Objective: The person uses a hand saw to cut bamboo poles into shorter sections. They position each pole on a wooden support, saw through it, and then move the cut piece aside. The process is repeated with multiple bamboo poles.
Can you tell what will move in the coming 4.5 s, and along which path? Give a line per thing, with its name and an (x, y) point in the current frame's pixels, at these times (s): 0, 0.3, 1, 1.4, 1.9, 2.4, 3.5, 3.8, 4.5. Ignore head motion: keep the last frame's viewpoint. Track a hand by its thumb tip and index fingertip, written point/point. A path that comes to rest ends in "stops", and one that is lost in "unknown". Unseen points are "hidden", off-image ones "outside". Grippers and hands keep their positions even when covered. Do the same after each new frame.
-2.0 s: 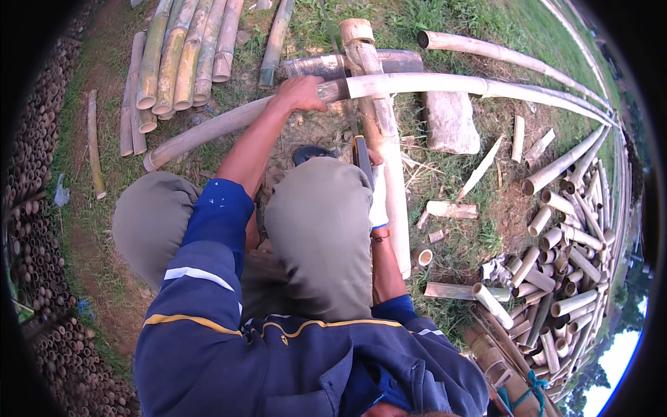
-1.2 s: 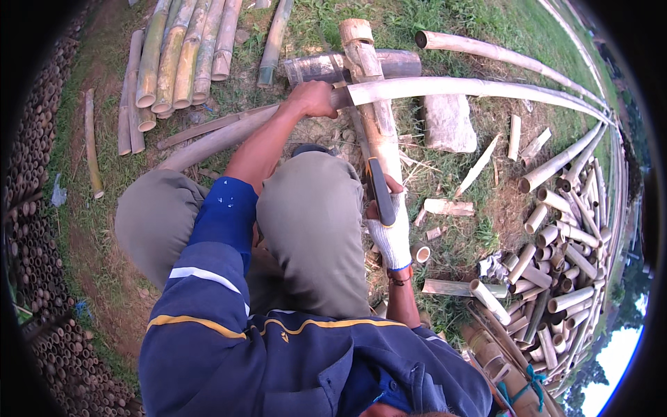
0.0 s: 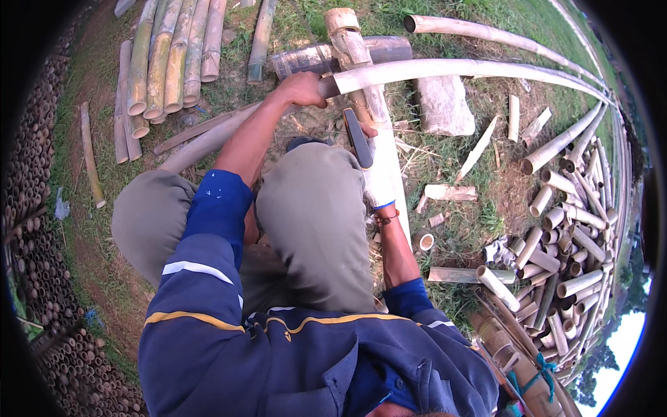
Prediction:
hand saw with black and yellow handle: (347, 109) (376, 214) (372, 209) (343, 132) (335, 113) (340, 147) (325, 95) (341, 103) (337, 119)
short gray-green bamboo section: (221, 136) (216, 140) (212, 143) (208, 149) (205, 150) (239, 106) (71, 123) (121, 121) (123, 93)
left hand: (320, 107)/(311, 92) (320, 113)/(312, 98) (315, 111)/(307, 98) (314, 110)/(304, 94) (311, 111)/(302, 98) (300, 87)/(294, 72) (60, 139)/(53, 161) (129, 182)/(140, 178) (151, 171)/(153, 172)
right hand: (347, 158)/(357, 127) (380, 263)/(387, 235) (377, 248)/(381, 227) (351, 183)/(358, 152) (341, 156)/(349, 126) (351, 219)/(360, 189) (361, 203)/(360, 195) (371, 213)/(373, 204) (370, 224)/(377, 209)

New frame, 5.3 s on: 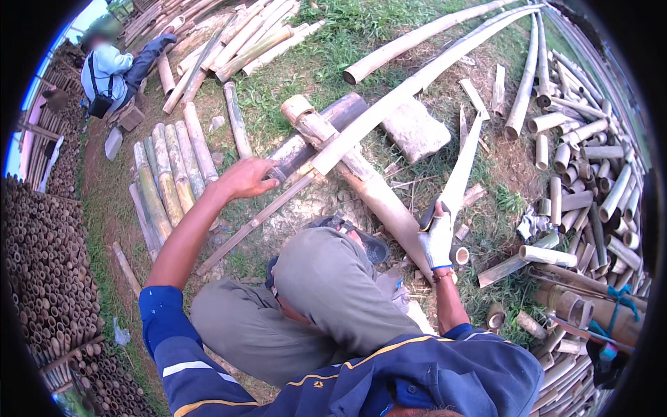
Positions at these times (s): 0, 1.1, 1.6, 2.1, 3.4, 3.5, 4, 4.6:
long bamboo pole: (417, 82) (414, 89) (343, 140) (338, 147) (344, 141) (362, 130) (350, 134) (361, 128)
thin wooden measuring stick: (255, 222) (255, 222) (255, 222) (247, 231) (263, 208) (275, 207) (270, 208) (277, 202)
left hand: (275, 182)/(276, 161) (246, 256)/(253, 242) (226, 286)/(225, 269) (241, 260)/(232, 241) (253, 245)/(240, 233) (262, 239)/(250, 226) (272, 226)/(259, 207) (288, 219)/(280, 190)
right hand: (427, 225)/(440, 200) (415, 233)/(430, 205) (425, 231)/(436, 203) (428, 228)/(441, 203) (422, 232)/(433, 204) stops

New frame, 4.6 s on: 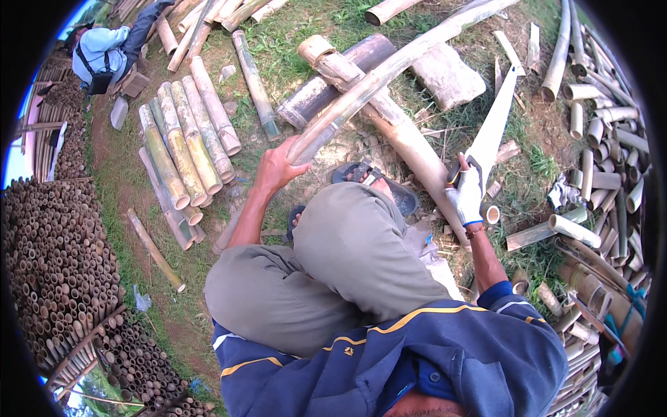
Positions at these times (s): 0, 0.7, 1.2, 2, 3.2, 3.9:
hand saw with black and yellow handle: (489, 138) (491, 125) (373, 123) (384, 140) (350, 114) (344, 126)
long bamboo pole: (391, 68) (384, 74) (402, 59) stops
thin wooden measuring stick: (297, 149) (291, 162) (271, 177) (271, 177) (254, 189) hidden
left hand: (309, 167)/(299, 136) (305, 166)/(292, 131) (338, 137)/(322, 111) (337, 139)/(322, 119) (331, 128)/(309, 115) (326, 141)/(314, 122)
right hand: (452, 183)/(463, 154) (492, 190)/(503, 177) (410, 174)/(409, 150) (421, 192)/(417, 168) (392, 165)/(386, 137) (374, 163)/(370, 132)

